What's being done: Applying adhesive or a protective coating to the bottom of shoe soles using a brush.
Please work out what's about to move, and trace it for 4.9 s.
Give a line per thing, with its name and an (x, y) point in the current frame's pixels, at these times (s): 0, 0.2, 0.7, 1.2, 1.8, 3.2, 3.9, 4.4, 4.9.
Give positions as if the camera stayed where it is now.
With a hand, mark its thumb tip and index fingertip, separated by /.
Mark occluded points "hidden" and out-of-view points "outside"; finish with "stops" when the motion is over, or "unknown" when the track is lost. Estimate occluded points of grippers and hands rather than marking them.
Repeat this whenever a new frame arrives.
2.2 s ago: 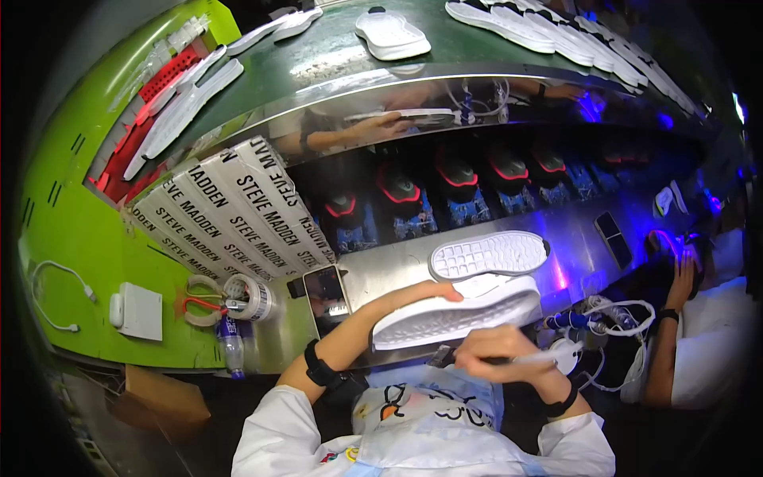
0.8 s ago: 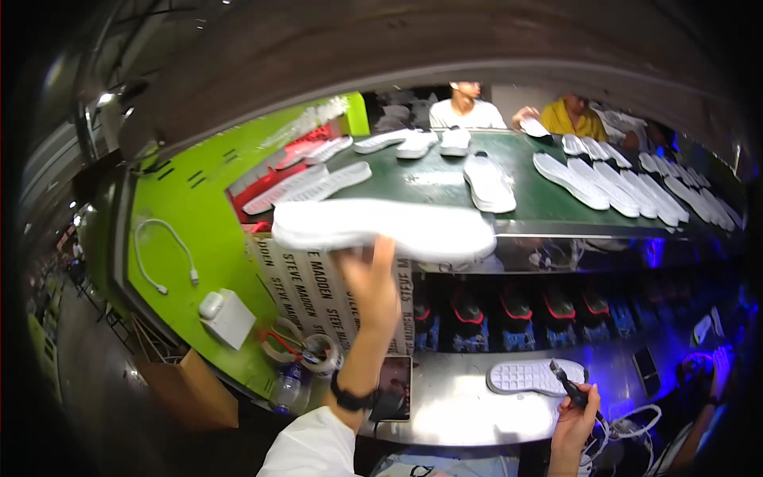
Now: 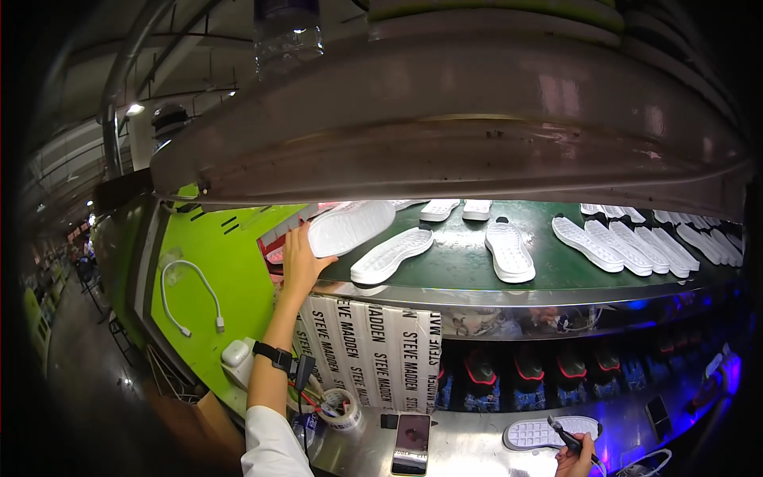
black glue brush with tube: (569, 439) (573, 440) (575, 439) (581, 446) (585, 446) (586, 448) (617, 433) (631, 436) (596, 456)
white shoe sole: (352, 227) (335, 222) (377, 223) (457, 236) (449, 240) (435, 243) stops
white shoe sole: (509, 250) (509, 250) (509, 250) (509, 250) (509, 250) (530, 276) (561, 327) (611, 446) (579, 463)
white shoe sole: (587, 243) (587, 243) (587, 243) (587, 243) (587, 243) (587, 243) (587, 243) (587, 243) (609, 248)
left hand: (332, 259)/(308, 225) (326, 253)/(293, 223) (352, 265)/(304, 228) (440, 225)/(400, 202) (451, 261)/(423, 230) (502, 328)/(492, 334) (535, 379)/(525, 382) (626, 337)/(626, 331) (600, 308)/(607, 293)
right hand: (589, 437)/(574, 436) (589, 439)/(575, 439) (594, 441)/(581, 439) (601, 443)/(589, 444) (604, 444)/(592, 445) (599, 441)/(588, 443) (615, 442)/(621, 430) (633, 443)/(632, 431) (601, 465)/(595, 456)

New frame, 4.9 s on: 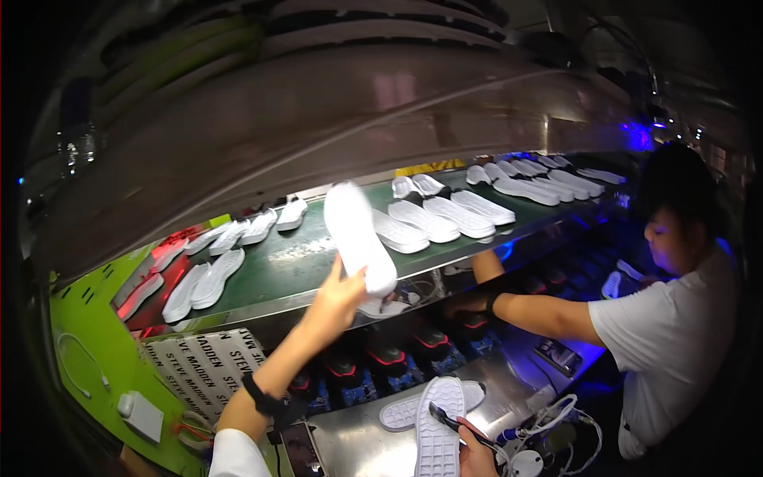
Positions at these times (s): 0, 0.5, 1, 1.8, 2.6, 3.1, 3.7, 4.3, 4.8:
black glue brush with tube: (453, 425) (454, 427) (459, 422) (433, 438) (433, 431) (458, 421) (481, 416) (439, 411) (448, 443)
white shoe sole: (439, 434) (440, 437) (443, 435) (402, 452) (245, 287) (240, 268) (229, 269) stops
white shoe sole: (359, 238) (369, 258) (332, 248) (326, 250) (326, 250) (326, 250) (326, 250) (324, 251) (392, 428)
left hand: (362, 297)/(361, 282) (360, 343)/(353, 344) (334, 278)/(327, 267) (375, 459)/(409, 446) (236, 312)/(266, 300) (232, 287)/(203, 266) (264, 240)/(258, 245) (315, 256)/(304, 259) (356, 440)/(393, 423)
right hand: (463, 432)/(455, 424) (460, 432)/(450, 426) (469, 426)/(460, 417) (430, 443)/(426, 429) (431, 438)/(428, 423) (455, 427)/(451, 415) (478, 414)/(471, 406) (440, 419)/(438, 405) (450, 440)/(443, 427)

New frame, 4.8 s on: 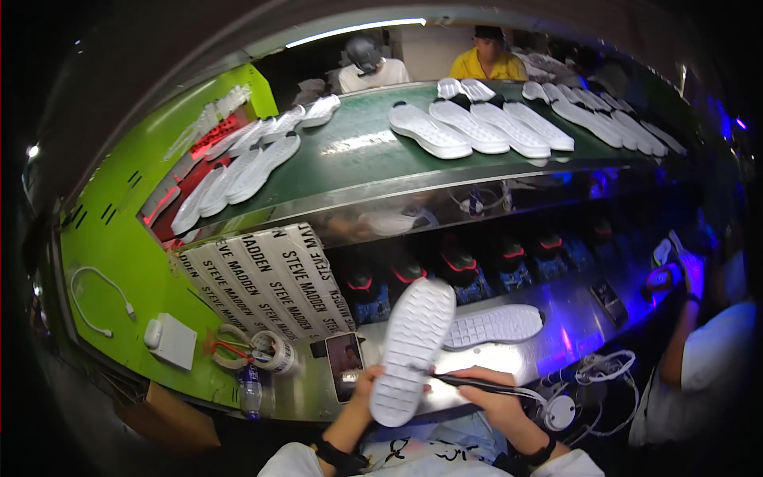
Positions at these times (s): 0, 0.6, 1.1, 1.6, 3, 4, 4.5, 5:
black glue brush with tube: (465, 382) (433, 398) (441, 401) (483, 368) (460, 396) (524, 359) (492, 350) (527, 343)
white shoe sole: (412, 351) (415, 345) (454, 364) (444, 356) (472, 356) (436, 363) (256, 168) (256, 168)
white shoe sole: (429, 130) (429, 130) (429, 130) (429, 130) (429, 130) (429, 130) (429, 130) (377, 184)
left hand: (374, 361)/(414, 346) (392, 351)/(427, 347) (437, 343)/(456, 355) (413, 335)/(451, 342) (456, 342)/(477, 352) (431, 344)/(450, 355) (355, 147)/(363, 162) (355, 194)/(359, 178)
right hand: (468, 379)/(463, 363) (418, 404)/(411, 390) (435, 417)/(421, 408) (477, 383)/(470, 369) (445, 404)/(442, 404) (513, 364)/(504, 366) (510, 348)/(498, 350) (531, 354)/(535, 340)

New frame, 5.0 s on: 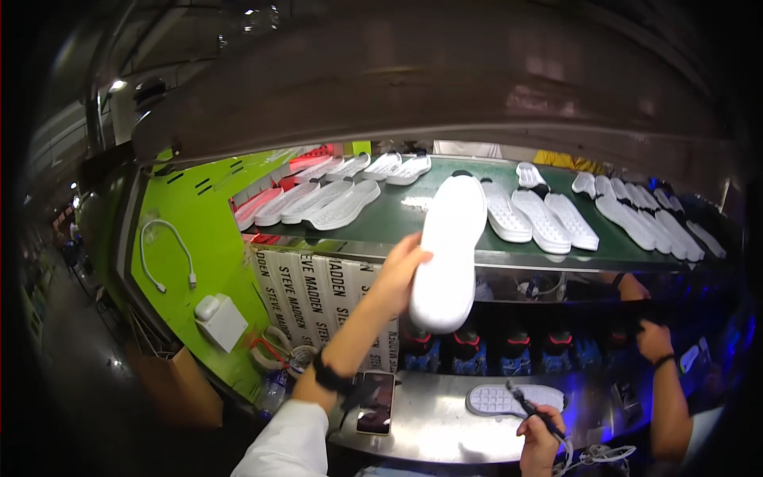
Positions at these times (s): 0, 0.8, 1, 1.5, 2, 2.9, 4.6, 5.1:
black glue brush with tube: (533, 410) (445, 450) (453, 456) (473, 453) (496, 418) (481, 452) (518, 425) (522, 441)
white shoe sole: (448, 253) (453, 395) (467, 392) (465, 438) (468, 406) (492, 391) (358, 203) (358, 203)
white shoe sole: (504, 211) (504, 211) (504, 211) (504, 211) (504, 211) (504, 211) (469, 207) (441, 374)
left hand: (427, 255)/(432, 243) (423, 395)/(458, 401) (437, 386)/(469, 398) (478, 428)/(476, 442) (440, 399)/(477, 402) (465, 382)/(500, 397) (463, 212)/(443, 208) (400, 395)/(447, 389)
right hand: (534, 420)/(541, 408) (435, 453)/(434, 444) (440, 463)/(434, 453) (472, 465)/(462, 459) (475, 427)/(478, 417) (464, 451)/(457, 451) (508, 431)/(515, 417) (512, 448)/(519, 434)

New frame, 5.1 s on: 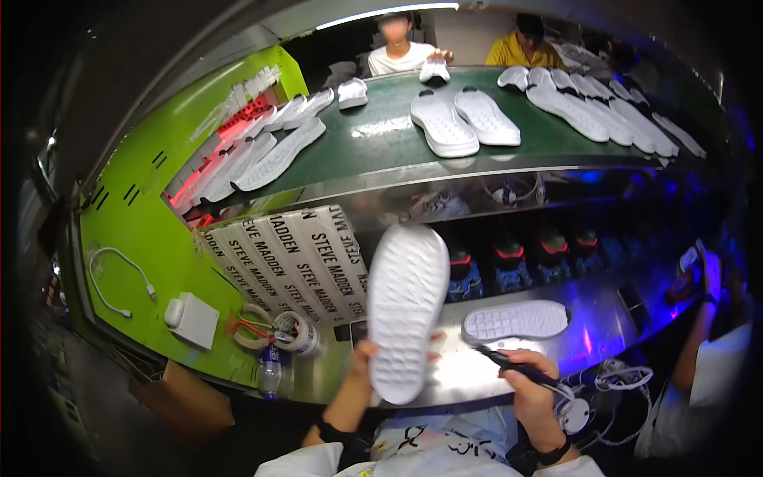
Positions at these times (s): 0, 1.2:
black glue brush with tube: (515, 366) (459, 399)
white shoe sole: (405, 310) (481, 369)
left hand: (372, 341)/(422, 322) (479, 347)/(485, 360)
right hand: (506, 375)/(509, 359) (459, 406)/(447, 399)

